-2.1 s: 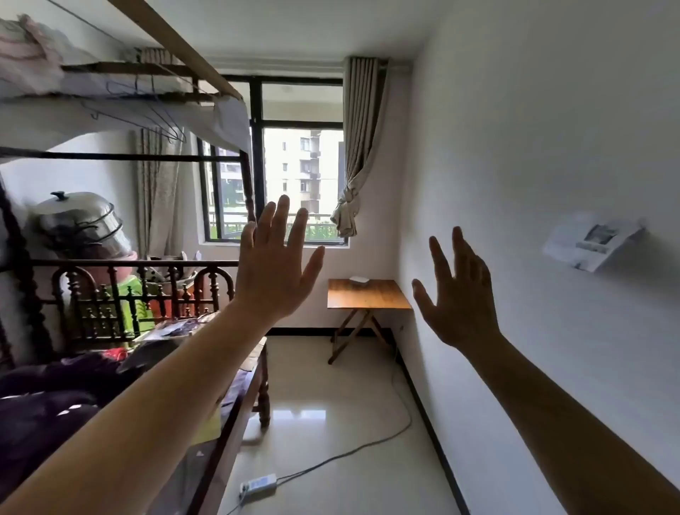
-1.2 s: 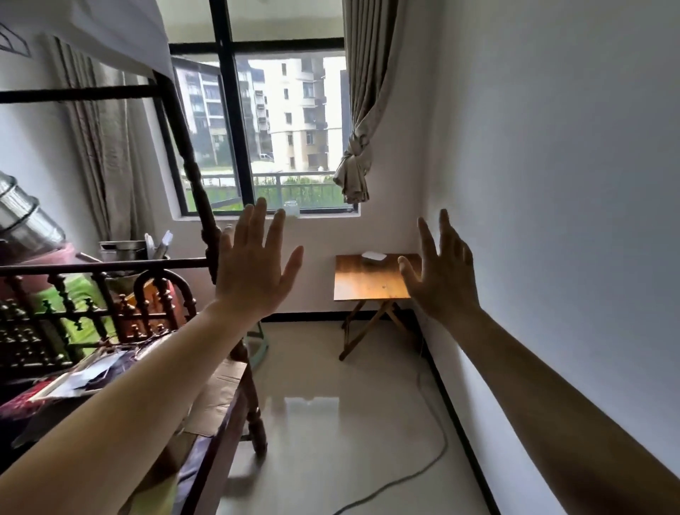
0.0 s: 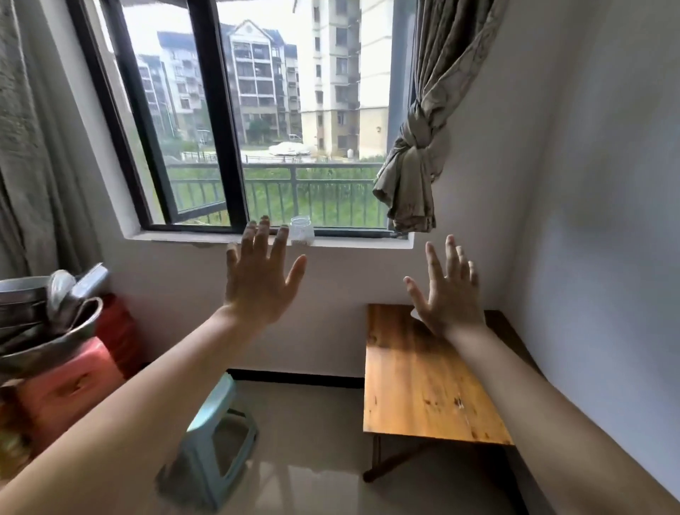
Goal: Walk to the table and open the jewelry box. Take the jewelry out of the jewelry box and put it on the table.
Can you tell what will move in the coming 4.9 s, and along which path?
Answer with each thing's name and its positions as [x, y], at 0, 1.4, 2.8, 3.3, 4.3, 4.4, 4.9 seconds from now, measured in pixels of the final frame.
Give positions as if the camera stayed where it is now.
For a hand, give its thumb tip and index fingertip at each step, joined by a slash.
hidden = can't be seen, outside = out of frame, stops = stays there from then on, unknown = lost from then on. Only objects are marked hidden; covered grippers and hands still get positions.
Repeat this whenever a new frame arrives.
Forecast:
clear jewelry box with white lid: [416, 315] [416, 315] [416, 315] [440, 343] [428, 323] stops
left hand: [302, 257]/[281, 226] [425, 270]/[424, 264] [422, 352]/[427, 334] [430, 316]/[430, 319] [412, 315]/[413, 319] stops
right hand: [410, 279]/[432, 244] [476, 283]/[497, 280] [444, 365]/[463, 356] [442, 363]/[463, 357] [434, 321]/[435, 317] [428, 323]/[426, 320] [426, 330]/[425, 330]

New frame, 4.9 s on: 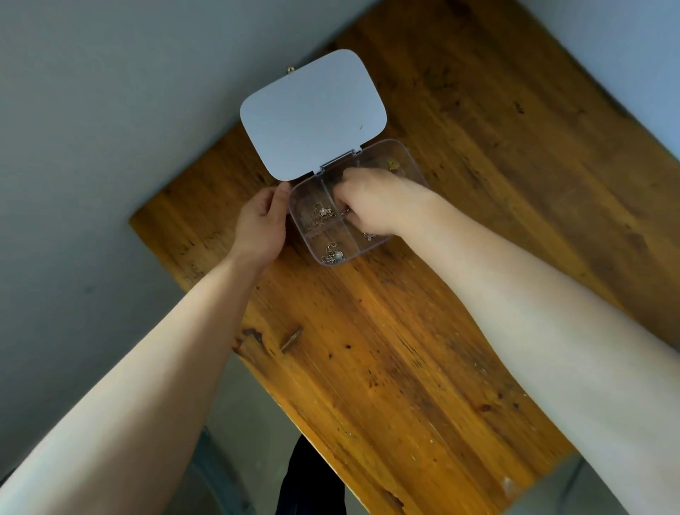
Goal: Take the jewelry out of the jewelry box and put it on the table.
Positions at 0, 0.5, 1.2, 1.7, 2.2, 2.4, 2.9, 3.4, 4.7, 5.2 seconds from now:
thin silver necklace with small pendant: [321, 214] [321, 214] [332, 214] [383, 234] [364, 310] [363, 325] stops
silver chain necklace with round pendant: [352, 195] [358, 194] [466, 211] [481, 264] [448, 324] [446, 323] [449, 331] stops
silver necklace with pale blue pendant: [333, 254] [333, 254] [333, 254] [333, 254] [333, 254] [333, 254] [333, 254] hidden hidden [351, 267]
silver link chain: [377, 228] [377, 228] [377, 228] [377, 228] [377, 228] [377, 228] [377, 228] hidden [379, 250] [400, 237]
left hand: [285, 184]/[299, 194] [305, 198]/[305, 194] [303, 208]/[313, 213] [385, 240]/[388, 243] [377, 342]/[382, 344] [384, 357]/[386, 360] [352, 284]/[342, 249] [330, 257]/[328, 248] [335, 271]/[340, 266] [352, 249]/[352, 244]
right hand: [353, 208]/[347, 203] [363, 191]/[362, 188] [462, 206]/[469, 207] [479, 260]/[483, 261] [456, 328]/[452, 320] [454, 335]/[453, 321] [419, 267]/[410, 242] [392, 238]/[363, 220] [375, 235]/[379, 230] [415, 204]/[420, 197]

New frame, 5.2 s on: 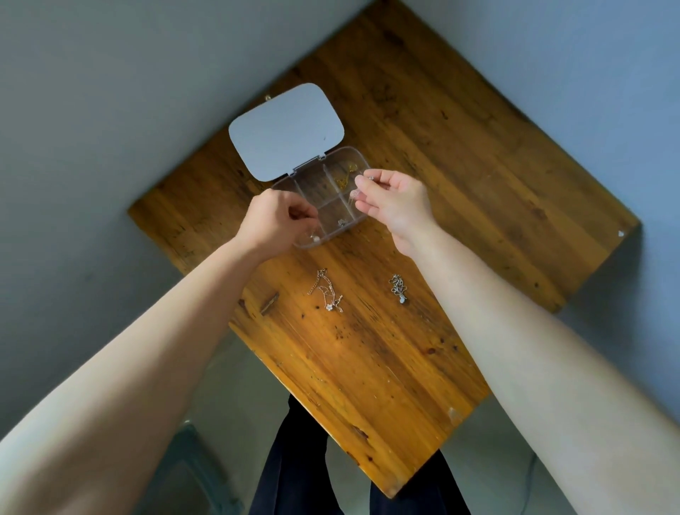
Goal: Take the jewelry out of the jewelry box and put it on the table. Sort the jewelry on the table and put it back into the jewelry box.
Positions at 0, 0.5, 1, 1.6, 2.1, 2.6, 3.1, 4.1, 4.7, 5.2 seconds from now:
silver necklace with pale blue pendant: [316, 237] [355, 223] [369, 268] [365, 279] stops
silver link chain: [348, 207] [408, 194] [425, 268] [422, 272] stops
gold necklace with round pendant: [346, 174] [346, 174] [346, 174] [346, 174] [345, 180] [344, 187] [343, 193] [404, 238] [402, 250] [402, 250]
left hand: [314, 221]/[314, 217] [348, 184]/[349, 183] [363, 295]/[367, 294] [328, 230]/[311, 211] [314, 225]/[289, 204] [313, 225]/[288, 206] [313, 225]/[288, 207] [310, 237]/[294, 218] [345, 334]/[325, 306] [336, 313]/[330, 310]
right hand: [358, 182]/[363, 178] [443, 143]/[443, 134] [445, 248]/[439, 238] [411, 261]/[407, 251] [355, 194]/[339, 173] [351, 185]/[348, 184] [345, 185]/[341, 185] [413, 222]/[415, 206] [403, 323]/[402, 312] [401, 317]/[423, 288]

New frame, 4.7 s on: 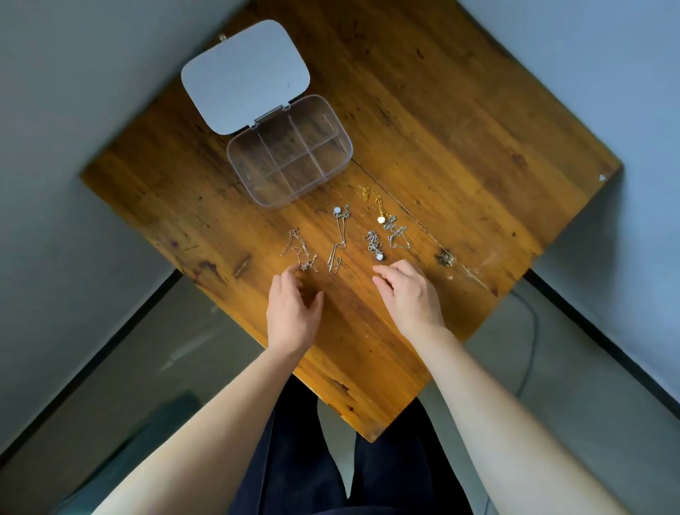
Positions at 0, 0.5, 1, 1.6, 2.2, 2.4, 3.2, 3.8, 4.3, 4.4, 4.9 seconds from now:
thin silver necklace with small pendant: [301, 252] [301, 252] [306, 259] [306, 258] [294, 238] [287, 221] [204, 74] [237, 144] [257, 163] [258, 163] [256, 153]
silver chain necklace with round pendant: [375, 245] [375, 245] [372, 250] [371, 247] [371, 243] [376, 223] [273, 88] [272, 88] [283, 147] [285, 152] [285, 152]
left hand: [321, 293]/[299, 266] [311, 273]/[305, 270] [322, 291]/[317, 291] [320, 290]/[317, 288] [297, 244]/[296, 246] [261, 202]/[258, 202] [148, 36]/[144, 29] [178, 96]/[184, 92] [235, 128]/[235, 127] [236, 130]/[233, 124] [327, 223]/[334, 212]
right hand: [379, 279]/[378, 268] [377, 274]/[399, 243] [373, 267]/[374, 263] [367, 272]/[364, 260] [380, 234]/[379, 231] [397, 196]/[390, 200] [294, 6]/[291, 15] [279, 9]/[277, 17] [284, 118]/[281, 118] [297, 118]/[290, 113] [415, 214]/[409, 205]

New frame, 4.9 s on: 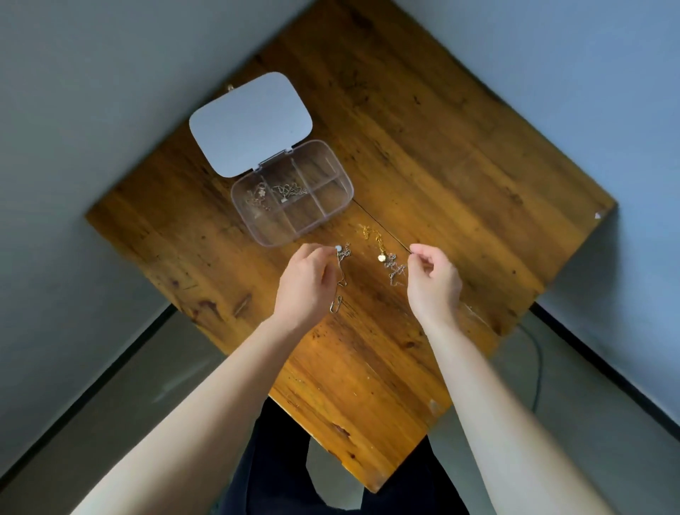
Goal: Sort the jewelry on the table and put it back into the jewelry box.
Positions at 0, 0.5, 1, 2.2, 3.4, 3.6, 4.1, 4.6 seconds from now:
silver necklace with pale blue pendant: [341, 271] hidden hidden [238, 203] [274, 235] stops
silver link chain: [394, 268] [394, 268] [392, 263] [324, 172] [305, 216] stops
left hand: [329, 263]/[335, 252] [329, 282]/[332, 262] [334, 290]/[340, 282] [225, 185]/[218, 178] [261, 219]/[274, 206] [287, 233]/[296, 222] [329, 278]/[330, 245] [328, 279]/[330, 249]
right hand: [416, 254]/[409, 245] [387, 282]/[406, 266] [394, 277]/[395, 275] [352, 143]/[345, 143] [316, 193]/[311, 185] [354, 213]/[349, 208] [374, 257]/[387, 235] [380, 241]/[378, 239]

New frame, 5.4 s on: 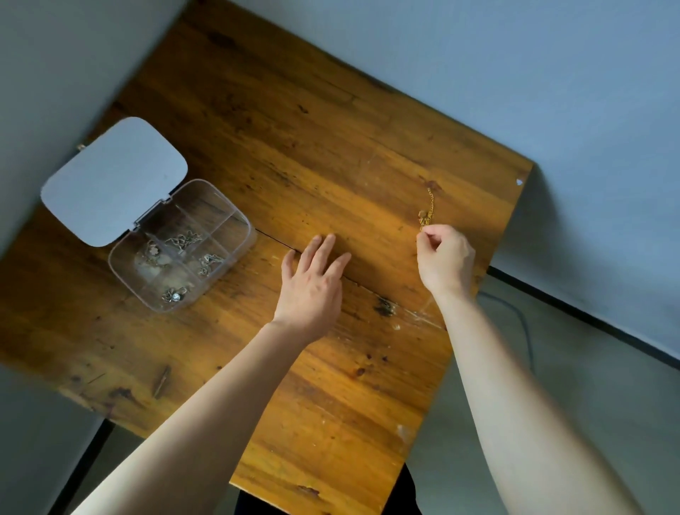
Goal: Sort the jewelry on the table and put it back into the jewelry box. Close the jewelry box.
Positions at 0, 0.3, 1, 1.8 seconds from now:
left hand: [335, 279]/[343, 252] [326, 283]/[335, 258] [67, 183]/[30, 199] [131, 283]/[127, 267]
right hand: [427, 232]/[424, 228] [403, 241]/[400, 238] [229, 211]/[237, 202] [244, 207]/[239, 201]

